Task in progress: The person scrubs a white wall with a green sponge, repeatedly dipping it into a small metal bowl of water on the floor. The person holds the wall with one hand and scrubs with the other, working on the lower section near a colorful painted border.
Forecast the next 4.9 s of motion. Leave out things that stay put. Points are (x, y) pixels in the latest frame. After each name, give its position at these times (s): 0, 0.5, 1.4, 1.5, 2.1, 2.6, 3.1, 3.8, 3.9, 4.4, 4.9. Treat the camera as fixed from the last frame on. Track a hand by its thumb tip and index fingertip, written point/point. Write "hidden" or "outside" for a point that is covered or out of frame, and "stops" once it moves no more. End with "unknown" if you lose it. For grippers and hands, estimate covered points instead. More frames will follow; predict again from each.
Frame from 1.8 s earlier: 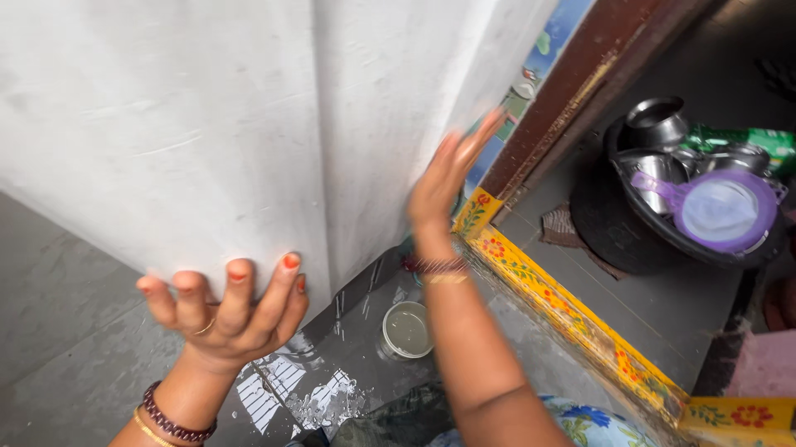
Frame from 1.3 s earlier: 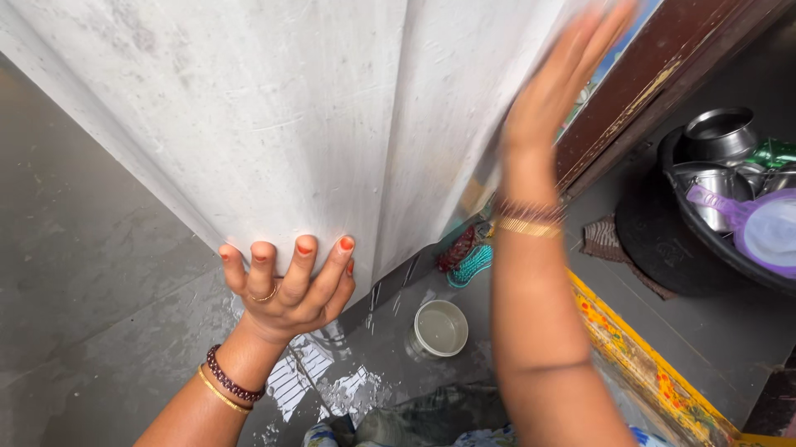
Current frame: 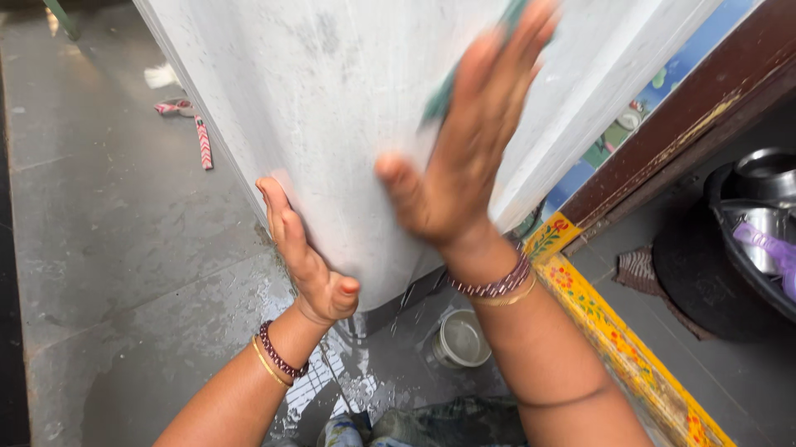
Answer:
green scrub sponge: (470, 68) (422, 217) (368, 277) (364, 212) (370, 312) (480, 121) hidden hidden hidden (565, 48) hidden
left hand: (355, 284)/(291, 212) (348, 292)/(284, 198) (274, 296)/(232, 205) (284, 301)/(240, 206) (383, 255)/(338, 210) (373, 288)/(339, 212) (375, 244)/(323, 212) (380, 248)/(337, 213) (379, 247)/(337, 212) (378, 245)/(340, 214) (379, 241)/(336, 206)
right hand: (392, 173)/(481, 76) (359, 265)/(383, 227) (361, 296)/(331, 282) (355, 266)/(333, 236) (359, 337)/(349, 313) (414, 246)/(478, 164) (379, 300)/(415, 255) (439, 227)/(496, 191) (411, 265)/(456, 231) (498, 123)/(588, 48) (452, 247)/(498, 229)

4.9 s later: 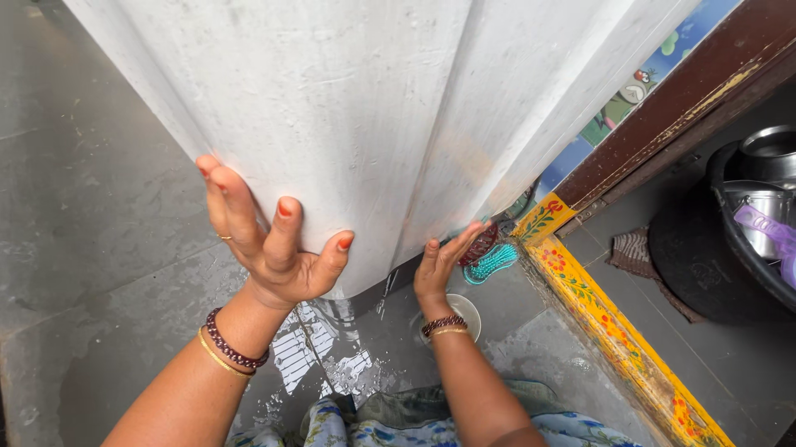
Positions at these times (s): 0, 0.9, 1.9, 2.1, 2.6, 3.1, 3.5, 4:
green scrub sponge: hidden hidden hidden (463, 218) hidden hidden hidden (399, 226)
left hand: (349, 235)/(293, 197) (354, 239)/(301, 198) (350, 236)/(296, 197) (354, 238)/(299, 198) (356, 235)/(301, 196) (356, 237)/(305, 198) (358, 236)/(309, 193) (355, 240)/(304, 198)
right hand: (434, 237)/(482, 219) (481, 208)/(517, 200) (508, 204)/(516, 203) (428, 237)/(471, 221) (503, 186)/(533, 180) (536, 183)/(540, 176) (490, 211)/(513, 205) (363, 275)/(423, 218)

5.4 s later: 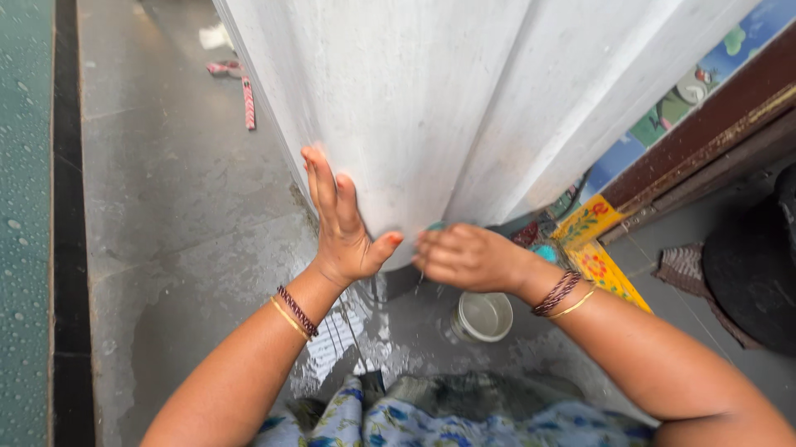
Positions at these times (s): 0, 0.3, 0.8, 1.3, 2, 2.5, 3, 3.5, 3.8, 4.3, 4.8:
green scrub sponge: (435, 230) hidden hidden hidden hidden (235, 130) (385, 206) outside (313, 174) (312, 110) (311, 37)
small metal bowl: (484, 314) (485, 306) (495, 314) (364, 338) stops
left hand: (405, 233)/(344, 170) (392, 227)/(355, 157) (404, 229)/(403, 189) (414, 232)/(404, 189) (291, 248)/(298, 261) (247, 149)/(238, 121) (437, 262)/(370, 172) (457, 59)/outside (339, 184)/(292, 135) (327, 165)/(303, 135) (328, 98)/(286, 33)
right hand: (439, 270)/(426, 261) (490, 312)/(492, 310) (487, 340)/(486, 334) (378, 370)/(370, 363) (361, 286)/(343, 278) (386, 249)/(361, 223) (468, 235)/(507, 194) (445, 214)/(484, 176) (416, 207)/(425, 157) (377, 202)/(361, 166) (365, 232)/(356, 211)

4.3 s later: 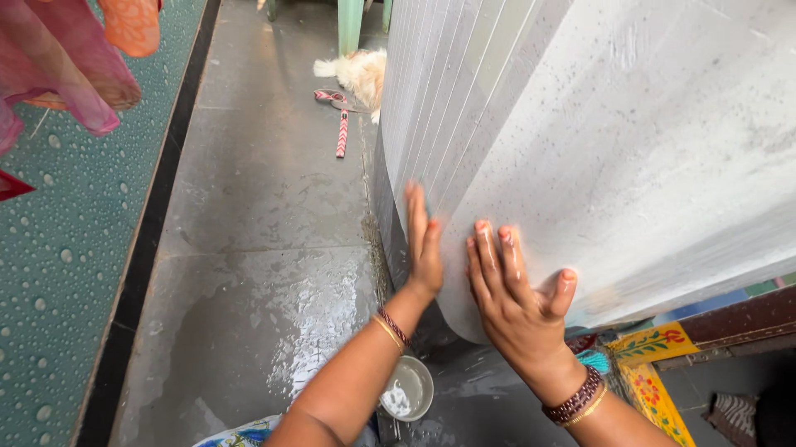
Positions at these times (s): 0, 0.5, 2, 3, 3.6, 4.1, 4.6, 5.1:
green scrub sponge: (452, 175) (475, 118) (447, 157) hidden hidden hidden (432, 114) hidden
left hand: (432, 220)/(416, 186) (471, 170)/(453, 108) (442, 208)/(428, 163) (386, 226)/(401, 219) (390, 249)/(394, 249) (396, 192)/(393, 177) (421, 139)/(411, 109) (380, 209)/(374, 208)
right hand: (482, 272)/(478, 235) (462, 295)/(459, 274) (453, 292)/(452, 275) (457, 285)/(455, 271) (449, 284)/(452, 270) (448, 296)/(450, 283) (443, 298)/(443, 284) (435, 302)/(438, 284)

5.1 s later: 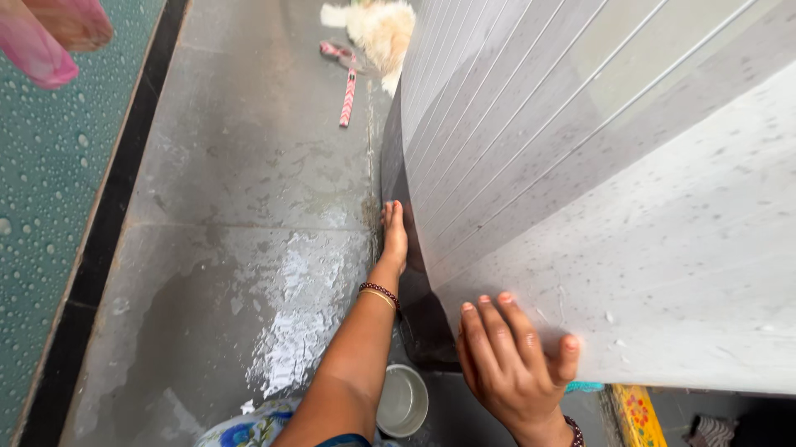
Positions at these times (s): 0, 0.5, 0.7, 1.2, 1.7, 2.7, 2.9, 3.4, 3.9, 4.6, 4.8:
green scrub sponge: hidden hidden hidden hidden hidden (529, 162) (556, 118) outside (522, 136) (443, 241) (438, 235)
left hand: (400, 195)/(391, 191) (523, 53)/outside (440, 120)/(430, 87) (408, 165)/(418, 165) (400, 154)/(403, 150) (545, 218)/(527, 125) outside (636, 20)/outside (433, 210)/(422, 198) (458, 251)/(436, 223) (445, 252)/(429, 231)
right hand: (466, 325)/(472, 305) (497, 328)/(496, 311) (496, 333)/(495, 317) (523, 352)/(526, 343) (527, 368)/(530, 365) (532, 361)/(533, 341) (526, 364)/(525, 344) (530, 363)/(527, 342) (528, 350)/(526, 331) stops

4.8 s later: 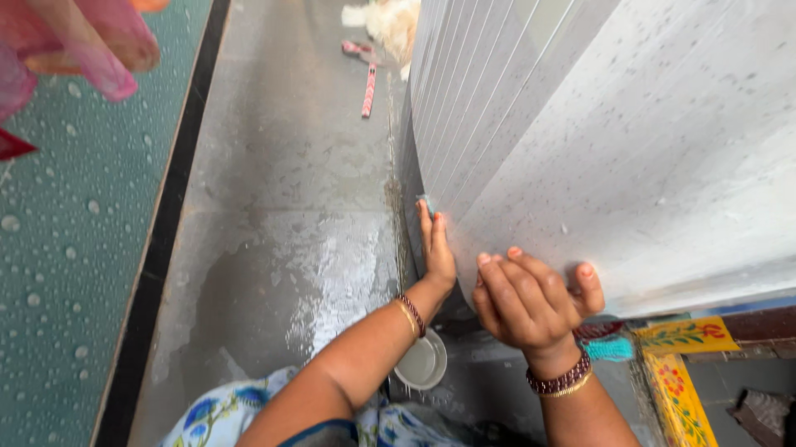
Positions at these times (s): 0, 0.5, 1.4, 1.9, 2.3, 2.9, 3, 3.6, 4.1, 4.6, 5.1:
green scrub sponge: (428, 205) hidden hidden hidden hidden hidden (706, 121) hidden hidden outside hidden
left hand: (434, 218)/(421, 203) (422, 256)/(427, 271) (409, 286)/(404, 294) (406, 301)/(405, 303) (416, 298)/(417, 297) (393, 226)/(401, 221) (397, 224)/(405, 221) (426, 247)/(434, 242) (451, 270)/(453, 242) (542, 311)/(558, 260) (532, 276)/(534, 208)
right hand: (481, 273)/(481, 257) (478, 283)/(477, 267) (424, 364)/(421, 361) (404, 365)/(411, 366) (402, 359)/(415, 365) (556, 207)/(537, 156) (582, 170)/(575, 111) (529, 249)/(529, 203) (493, 323)/(476, 296) (693, 247)/outside (527, 321)/(530, 303)

